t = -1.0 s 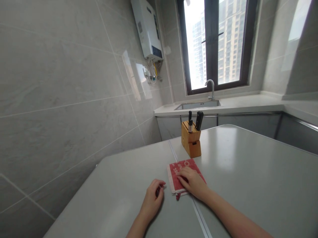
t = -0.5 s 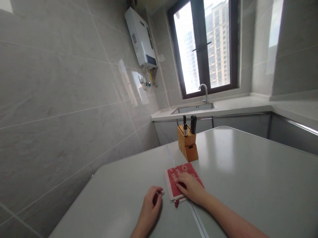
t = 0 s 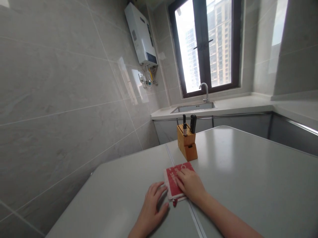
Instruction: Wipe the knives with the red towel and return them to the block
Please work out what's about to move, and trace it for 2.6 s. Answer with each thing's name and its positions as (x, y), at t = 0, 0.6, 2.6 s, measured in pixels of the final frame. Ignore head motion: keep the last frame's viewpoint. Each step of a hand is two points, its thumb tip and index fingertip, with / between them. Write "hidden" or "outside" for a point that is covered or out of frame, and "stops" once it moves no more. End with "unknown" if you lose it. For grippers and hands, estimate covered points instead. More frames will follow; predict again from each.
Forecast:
red towel with white lettering: (180, 180) (163, 193) outside
left hand: (168, 205)/(169, 188) (161, 209)/(161, 194) (181, 210)/(173, 180)
right hand: (178, 177)/(178, 179) (181, 174)/(179, 174) (186, 171)/(182, 167)

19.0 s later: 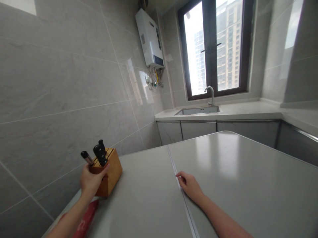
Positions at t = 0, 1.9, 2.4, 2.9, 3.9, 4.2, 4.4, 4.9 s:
red towel with white lettering: (83, 221) (83, 221) (83, 221) (83, 221) (65, 231) (75, 225) (82, 220) (143, 204)
wooden knife block with knives: (106, 173) (182, 148) (182, 146) (183, 150) stops
left hand: (108, 165)/(95, 164) (189, 146)/(176, 144) (189, 143)/(176, 141) (182, 156)/(171, 149) (99, 199)/(95, 194) unknown

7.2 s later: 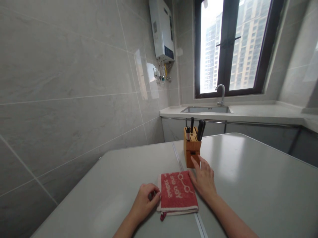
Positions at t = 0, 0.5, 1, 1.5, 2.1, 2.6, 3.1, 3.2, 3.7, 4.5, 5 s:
red towel with white lettering: (177, 192) (177, 192) (177, 192) (178, 192) (177, 190) (175, 185) stops
left hand: (159, 193)/(160, 196) (157, 190)/(158, 193) (156, 190)/(157, 193) (161, 199)/(165, 193) (163, 208)/(164, 189) (162, 197)/(164, 194) (163, 199)/(165, 200) (163, 199)/(165, 200) (159, 191)/(160, 197) stops
right hand: (192, 169)/(192, 158) (190, 159)/(193, 155) (189, 158)/(192, 154) (184, 179)/(183, 178) (183, 185)/(181, 182) (185, 181)/(181, 180) (188, 177)/(185, 175) (189, 178)/(185, 175) (190, 178)/(186, 176) stops

